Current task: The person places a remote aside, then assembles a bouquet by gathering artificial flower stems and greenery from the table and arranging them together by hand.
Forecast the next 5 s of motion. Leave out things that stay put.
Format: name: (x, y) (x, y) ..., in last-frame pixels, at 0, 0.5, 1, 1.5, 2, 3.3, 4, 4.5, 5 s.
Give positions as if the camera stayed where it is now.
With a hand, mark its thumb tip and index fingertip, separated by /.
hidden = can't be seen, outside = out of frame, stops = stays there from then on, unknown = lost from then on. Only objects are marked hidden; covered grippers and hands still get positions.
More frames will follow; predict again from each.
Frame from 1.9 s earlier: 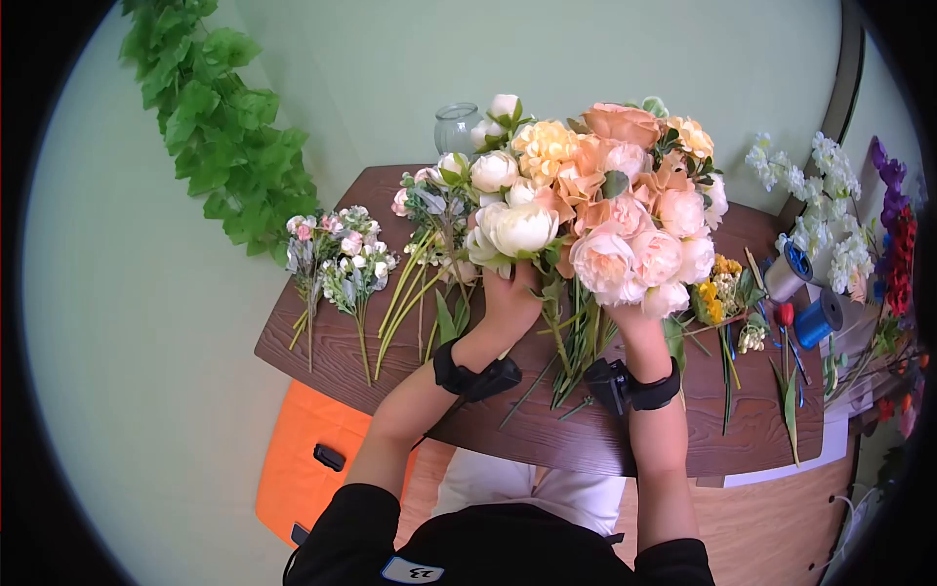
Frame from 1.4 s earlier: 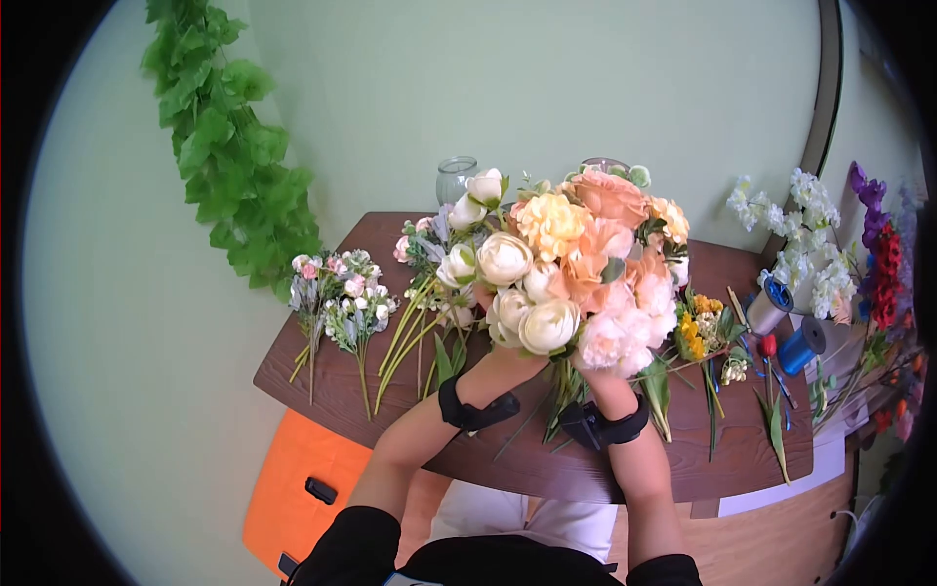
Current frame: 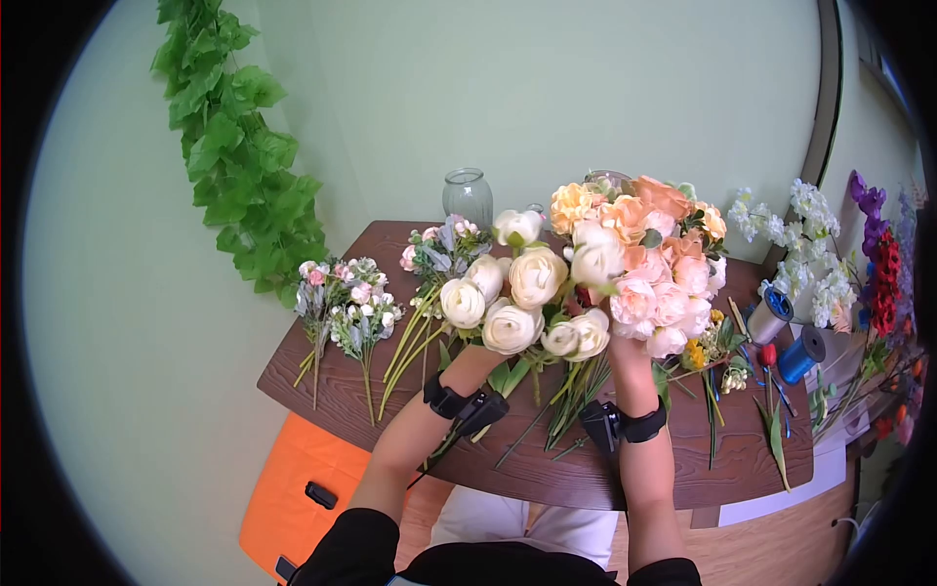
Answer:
peach and pink flower bouquet: (651, 267) (620, 271) (617, 270) (650, 265) (608, 274) (616, 273) (592, 277) (586, 281) (583, 277)
white peony bunch: hidden hidden hidden (485, 243) (509, 280) (483, 274) (479, 275) (474, 281) (475, 283)
right hand: (597, 297)/(602, 286) (573, 321)/(587, 294) (580, 315)/(597, 283) (593, 301)/(614, 276) (564, 327)/(579, 297) (555, 327)/(576, 297) (545, 331)/(564, 294) (544, 338)/(563, 299) (543, 340)/(556, 306)

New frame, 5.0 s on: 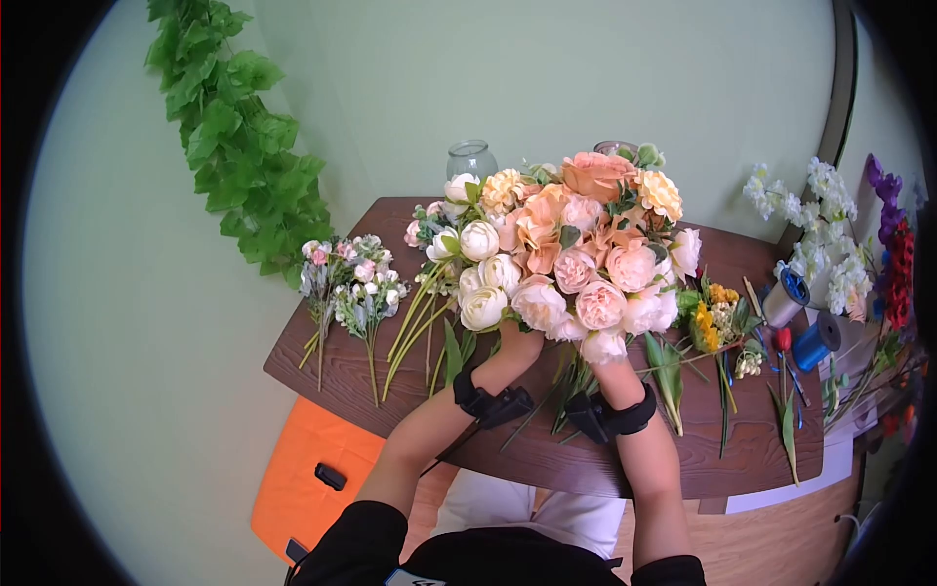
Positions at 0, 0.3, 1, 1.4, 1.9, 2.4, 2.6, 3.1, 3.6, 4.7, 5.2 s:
peach and pink flower bouquet: (593, 252) (587, 252) (583, 252) (581, 253) (580, 252) (578, 251) stops
left hand: (550, 312)/(539, 289) (548, 311)/(535, 289) (543, 316)/(530, 296) (532, 323)/(521, 304) (545, 308)/(534, 290) (544, 308)/(533, 292) stops

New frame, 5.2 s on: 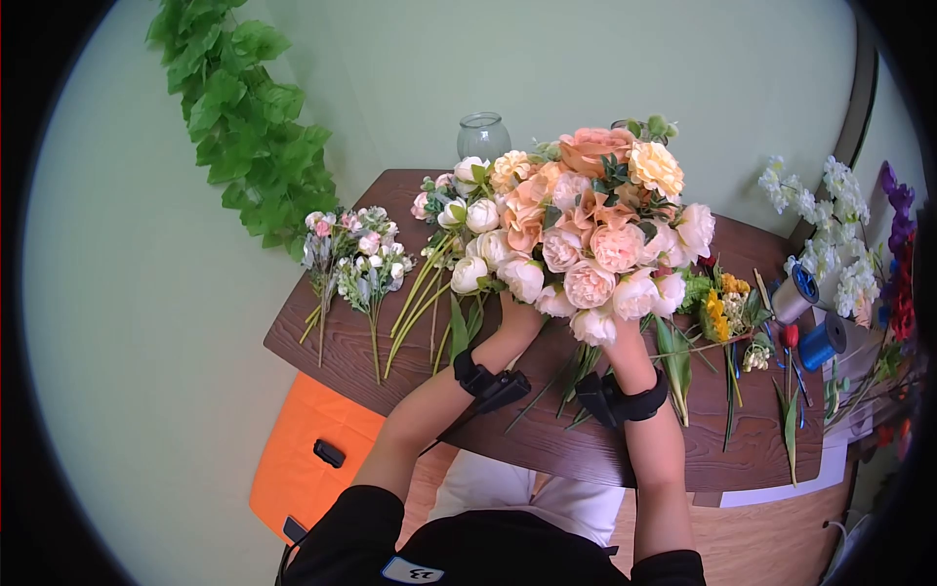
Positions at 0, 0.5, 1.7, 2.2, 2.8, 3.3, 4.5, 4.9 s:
peach and pink flower bouquet: (590, 226) (594, 225) (597, 232) (658, 218) (628, 226) (623, 227) (615, 233) (623, 234)
white peony bunch: (477, 231) (477, 231) (473, 225) (484, 217) (498, 201) (502, 192) (481, 211) (485, 216)
left hand: (551, 292)/(541, 272) (543, 286)/(534, 267) (536, 277)/(527, 268) (505, 244)/(520, 229) (566, 268)/(565, 251) (577, 286)/(572, 269) (576, 285)/(569, 248) (590, 277)/(584, 237)
right hand: (568, 299)/(576, 259) (570, 296)/(583, 258) (582, 327)/(585, 300) (591, 281)/(597, 258) (590, 293)/(601, 263) (585, 248)/(599, 217) (602, 264)/(619, 229) (614, 263)/(631, 228)

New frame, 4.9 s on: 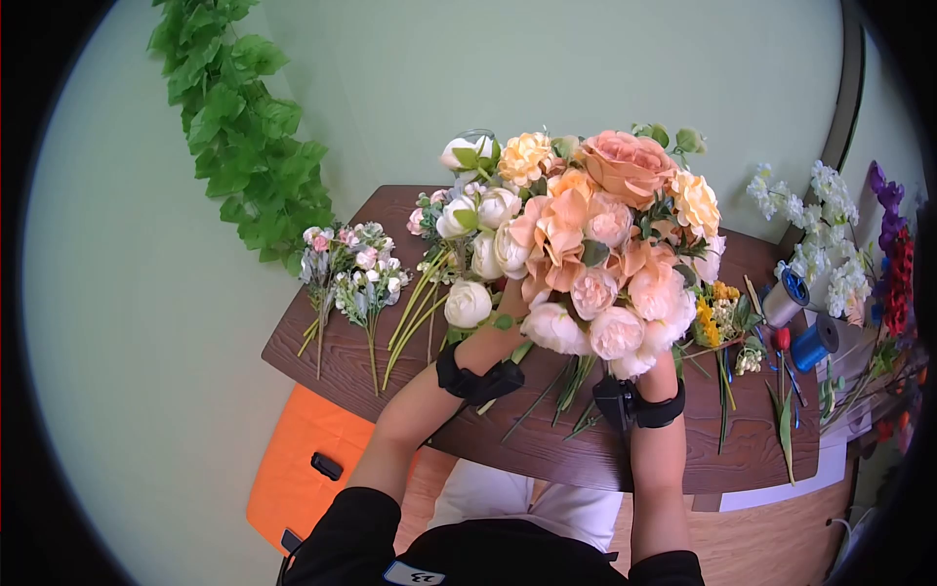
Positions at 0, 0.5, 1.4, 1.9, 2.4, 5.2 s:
peach and pink flower bouquet: (612, 246) (626, 236) (650, 253) (689, 346) (719, 323) hidden
white peony bunch: (480, 231) (492, 205) (524, 216) (632, 317) (653, 273) hidden
left hand: (582, 288)/(575, 250) (551, 304)/(548, 262) (564, 364)/(568, 316) (596, 434)/(605, 391) (600, 423)/(594, 411) (338, 324)/(322, 315)
right hand: (604, 274)/(620, 240) (604, 303)/(621, 266) (572, 367)/(580, 332) (569, 402)/(560, 389) (581, 387)/(584, 388) unknown

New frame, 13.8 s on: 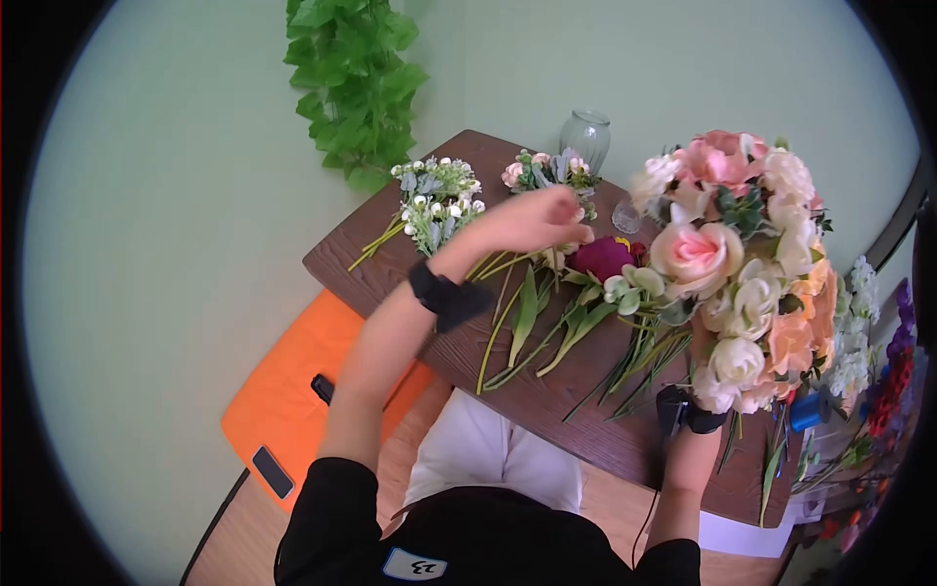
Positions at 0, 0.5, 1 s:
small white bud sprig: (439, 223) (445, 223) (462, 189)
left hand: (583, 239)/(571, 224) (440, 279)/(422, 288) (452, 255)/(443, 260)

